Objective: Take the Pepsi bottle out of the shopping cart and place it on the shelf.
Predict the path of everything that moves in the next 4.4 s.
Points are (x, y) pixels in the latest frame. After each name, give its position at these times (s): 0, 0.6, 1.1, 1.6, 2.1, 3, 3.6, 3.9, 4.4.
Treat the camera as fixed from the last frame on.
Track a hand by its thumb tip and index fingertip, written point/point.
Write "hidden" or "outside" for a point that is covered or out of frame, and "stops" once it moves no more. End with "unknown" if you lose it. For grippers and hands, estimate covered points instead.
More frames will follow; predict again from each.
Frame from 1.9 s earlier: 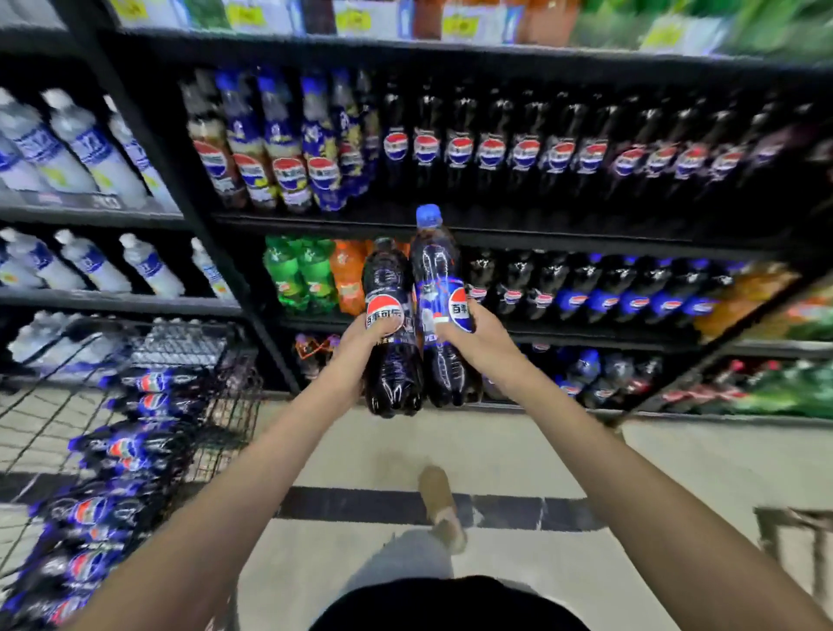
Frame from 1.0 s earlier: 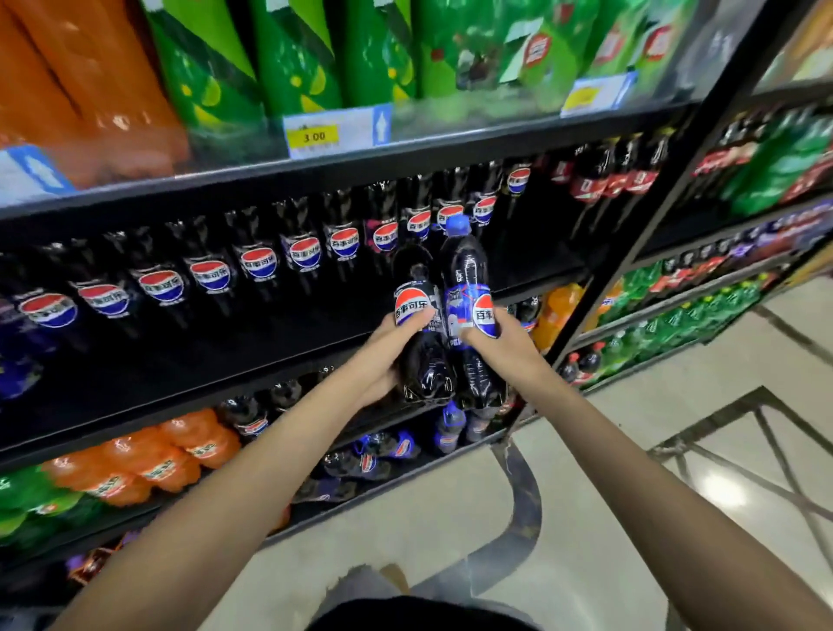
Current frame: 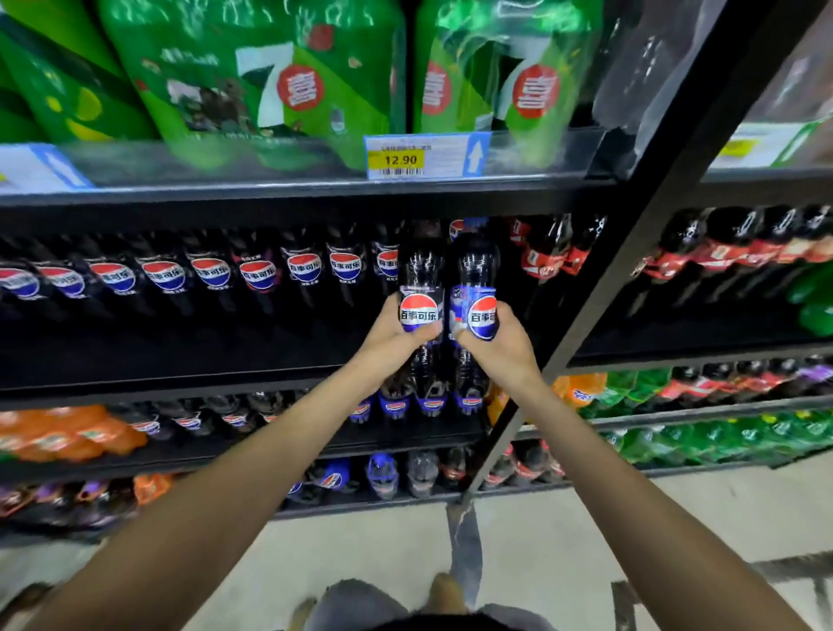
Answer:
black-label Pepsi bottle with black cap: (422, 310) (430, 288) (430, 285) (428, 287) (434, 269) (434, 263) stops
blue-label Pepsi bottle: (474, 310) (479, 287) (479, 285) (476, 287) (476, 267) (475, 258) stops
left hand: (441, 323)/(420, 294) (441, 303)/(412, 269) (442, 302)/(413, 265) (430, 324)/(403, 298) (437, 301)/(411, 284) (433, 299)/(405, 293) (433, 296)/(407, 292) (419, 300)/(397, 295) (247, 396)/(227, 384)
right hand: (453, 329)/(473, 308) (455, 309)/(479, 281) (450, 305)/(486, 273) (459, 322)/(484, 295) (462, 294)/(490, 274) (463, 288)/(490, 272) (463, 288)/(490, 272) (461, 291)/(482, 283) (287, 369)/(293, 354)

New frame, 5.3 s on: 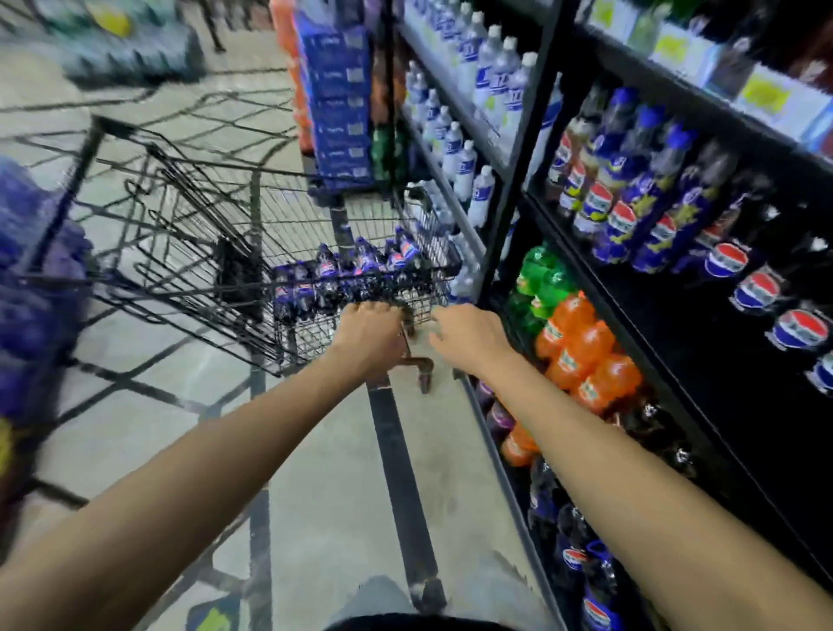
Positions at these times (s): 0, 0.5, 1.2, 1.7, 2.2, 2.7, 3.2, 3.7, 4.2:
blue-label Pepsi bottle: (328, 271) (328, 271) (328, 271) (325, 270) (325, 269) (355, 201) (437, 217) (575, 278) (678, 260)
blue-label Pepsi bottle: (368, 265) (368, 265) (368, 265) (366, 267) (367, 269) (382, 209) (465, 240) (609, 315) (714, 291)
left hand: (395, 330)/(389, 318) (332, 240)/(325, 236) (324, 242)/(317, 238) (337, 271)/(312, 272) (338, 271)/(316, 276) (361, 216)/(354, 210) (439, 238)/(437, 230) (572, 304)/(582, 295) (668, 290)/(676, 256)
right hand: (430, 325)/(437, 324) (362, 234)/(367, 235) (355, 231)/(360, 237) (363, 266)/(382, 262) (355, 270)/(372, 269) (367, 210)/(379, 216) (445, 238)/(461, 249) (582, 314)/(607, 321) (681, 293)/(719, 298)

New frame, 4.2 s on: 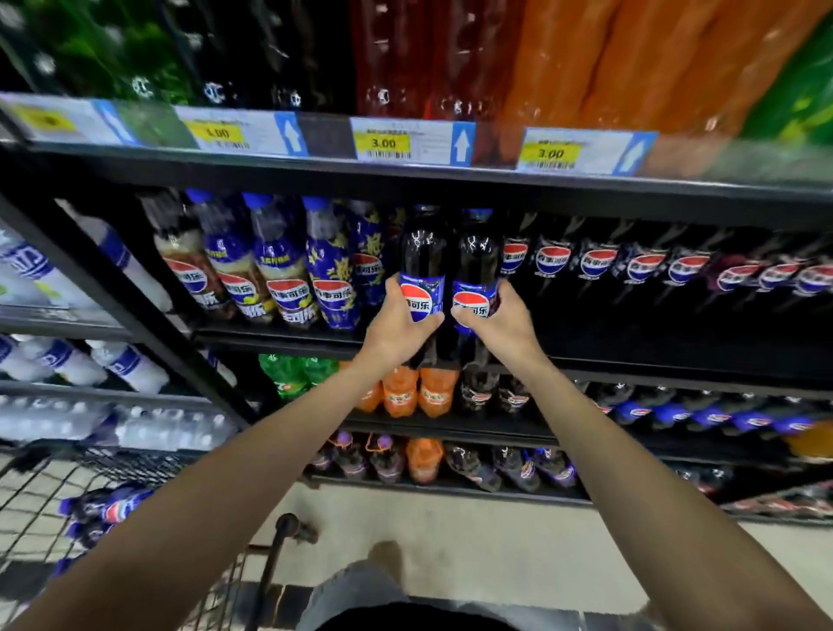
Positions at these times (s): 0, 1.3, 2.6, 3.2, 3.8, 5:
blue-label Pepsi bottle: (422, 289) (405, 268) stops
blue-label Pepsi bottle: (475, 293) (453, 275) stops
left hand: (441, 314)/(407, 280) (411, 300)/(384, 287) (407, 326)/(386, 304) (222, 503)/(194, 491) (61, 610)/(37, 598) (121, 555)/(81, 592)
right hand: (452, 309)/(473, 288) (441, 307)/(457, 284) (442, 325)/(463, 314) (274, 477)/(288, 452) (87, 543)/(100, 521) (136, 525)/(149, 491)

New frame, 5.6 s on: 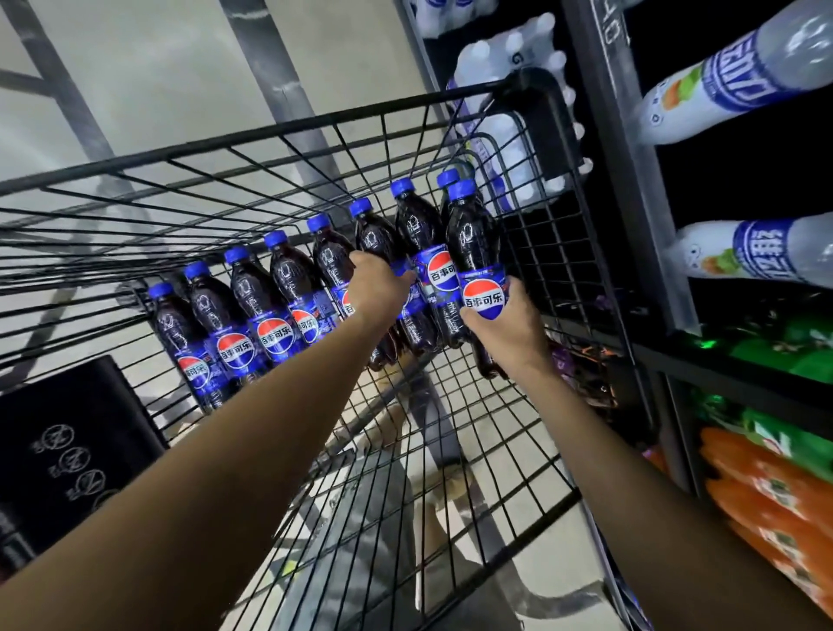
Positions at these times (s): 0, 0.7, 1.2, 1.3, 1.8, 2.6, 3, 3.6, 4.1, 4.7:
blue-label Pepsi bottle: (393, 276) (401, 286) (440, 363) (476, 409) outside outside outside outside outside outside
blue-label Pepsi bottle: (480, 281) (498, 302) (555, 384) (600, 440) outside outside outside outside outside outside
left hand: (412, 267)/(358, 257) (415, 279)/(363, 267) (467, 351)/(405, 302) (509, 395)/(437, 319) outside outside outside outside outside outside
right hand: (462, 308)/(489, 284) (477, 326)/(501, 301) (507, 394)/(526, 354) (534, 431)/(548, 390) outside outside outside outside outside outside

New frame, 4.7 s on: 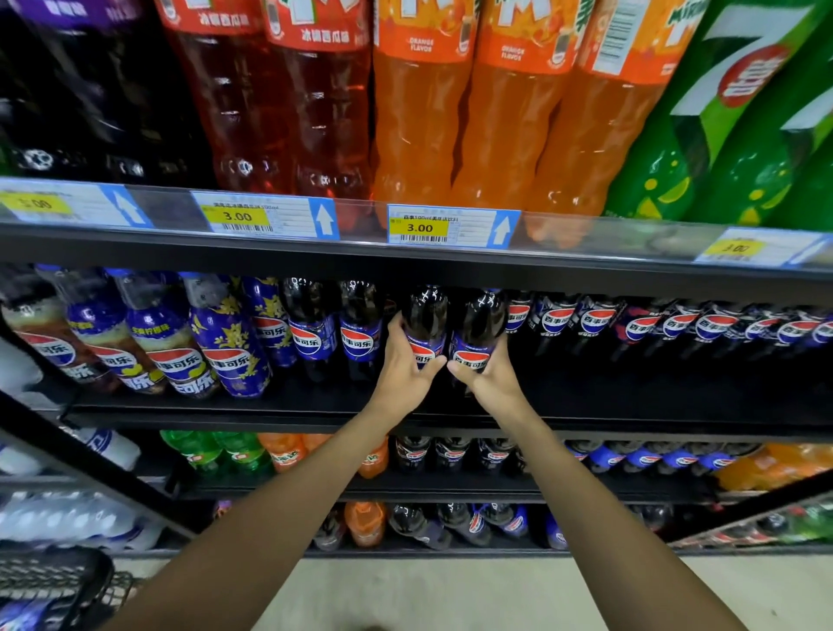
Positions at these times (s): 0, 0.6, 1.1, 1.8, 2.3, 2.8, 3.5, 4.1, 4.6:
blue-label Pepsi bottle: (424, 346) (422, 349) (408, 344) (410, 339) (407, 332) stops
blue-label Pepsi bottle: (474, 351) (472, 354) (457, 343) stops
blue-label Pepsi bottle: (28, 612) (28, 612) (28, 612) (28, 612) (28, 612) (28, 612) (28, 612) (28, 612) (46, 612)
left hand: (441, 359)/(404, 311) (419, 388)/(393, 361) (408, 378)/(387, 366) (407, 371)/(384, 357) (338, 434)/(308, 406) outside outside outside outside
right hand: (448, 365)/(477, 320) (456, 390)/(473, 359) (443, 372)/(463, 343) (445, 370)/(466, 344) (404, 418)/(415, 394) (83, 626)/(95, 573) outside outside outside/(56, 594)

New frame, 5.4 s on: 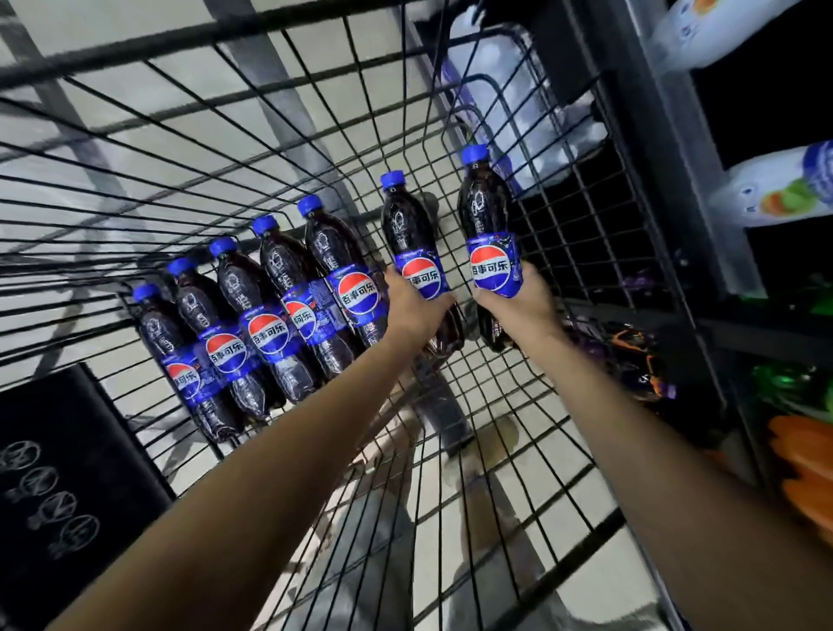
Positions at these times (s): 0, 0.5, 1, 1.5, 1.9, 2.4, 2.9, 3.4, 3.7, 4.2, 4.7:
blue-label Pepsi bottle: (418, 265) (423, 275) (419, 309) outside outside hidden outside outside outside outside outside
blue-label Pepsi bottle: (491, 251) (484, 254) (587, 329) hidden hidden hidden hidden hidden outside outside outside
left hand: (452, 293)/(407, 270) (452, 318)/(413, 283) (461, 434)/(406, 320) outside outside unknown
right hand: (471, 291)/(492, 271) (466, 309)/(481, 288) (506, 428)/(543, 391) outside unknown

